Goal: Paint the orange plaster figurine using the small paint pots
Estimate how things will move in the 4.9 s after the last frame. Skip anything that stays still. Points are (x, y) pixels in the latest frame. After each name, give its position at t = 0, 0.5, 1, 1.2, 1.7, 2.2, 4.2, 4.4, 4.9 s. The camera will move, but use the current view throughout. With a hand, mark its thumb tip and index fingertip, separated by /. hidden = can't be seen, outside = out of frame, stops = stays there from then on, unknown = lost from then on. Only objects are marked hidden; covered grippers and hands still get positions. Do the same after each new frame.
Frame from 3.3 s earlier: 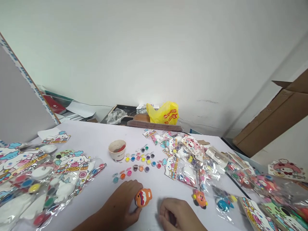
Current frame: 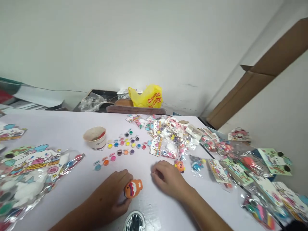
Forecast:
orange plaster figurine with red and white pattern: (133, 189) (133, 187) (134, 187) (133, 188) (133, 188) (133, 188) (134, 189) (135, 189) (140, 186)
left hand: (124, 196)/(133, 180) (128, 194)/(132, 184) (127, 195)/(132, 184) (125, 198)/(134, 185) (125, 196)/(133, 184) (124, 195)/(134, 181) (124, 201)/(130, 191) (127, 200)/(129, 191) (139, 193)/(135, 183)
right hand: (156, 175)/(154, 177) (197, 188)/(194, 191) (186, 151)/(183, 154) (181, 147)/(177, 148) (199, 144)/(194, 144) (204, 144)/(200, 142) unknown

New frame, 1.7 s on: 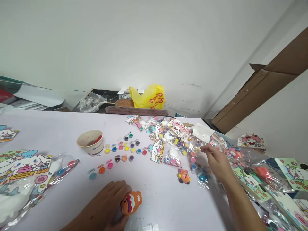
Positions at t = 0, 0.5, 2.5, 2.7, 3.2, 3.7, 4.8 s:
orange plaster figurine with red and white pattern: (131, 202) (131, 202) (132, 204) (133, 204) (139, 198) (134, 203) (134, 203)
left hand: (121, 212)/(131, 197) (120, 210)/(131, 194) (120, 218)/(126, 207) (124, 218)/(125, 207) (138, 207)/(134, 194) (130, 217)/(128, 203) (130, 216)/(127, 204)
right hand: (206, 150)/(200, 150) (211, 151)/(207, 147) unknown

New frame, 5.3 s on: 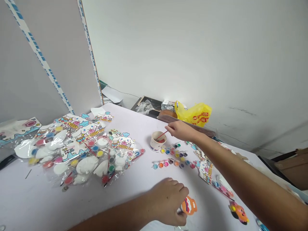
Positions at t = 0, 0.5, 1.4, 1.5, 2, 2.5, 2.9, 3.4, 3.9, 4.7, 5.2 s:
orange plaster figurine with red and white pattern: (188, 206) (189, 206) (188, 203) (188, 202) (181, 187) (182, 187) (182, 188) (182, 188) stops
thin red paintbrush: (162, 134) (167, 136) (222, 171) (224, 177) (209, 180) (213, 184) (211, 177) (210, 178) (205, 180) (201, 154) (180, 150)
left hand: (184, 215)/(181, 203) (183, 215)/(182, 203) (180, 210)/(182, 203) (178, 208)/(183, 201) (174, 194)/(178, 188) (174, 193)/(182, 187) (173, 193)/(181, 186) (174, 194)/(181, 188) (174, 195)/(181, 187) (175, 196)/(181, 189) (176, 197)/(181, 191)
right hand: (167, 128)/(171, 136) (171, 131)/(176, 138) (233, 173)/(228, 189) (233, 179)/(230, 197) (222, 186)/(219, 190) (226, 186)/(223, 201) (220, 184)/(219, 187) (220, 184)/(219, 190) (216, 186)/(215, 191) (208, 152)/(210, 157) (184, 150)/(186, 154)

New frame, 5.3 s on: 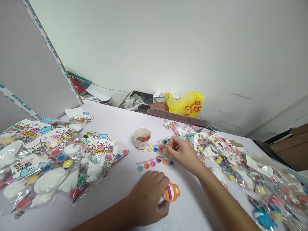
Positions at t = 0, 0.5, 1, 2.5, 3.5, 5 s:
thin red paintbrush: (163, 148) (164, 147) (163, 147) (166, 146) (177, 148) (190, 194)
right hand: (167, 147)/(170, 150) (168, 147)/(170, 151) (167, 147)/(169, 150) (169, 142)/(173, 148) (185, 144)/(187, 150) (199, 189)/(204, 205)

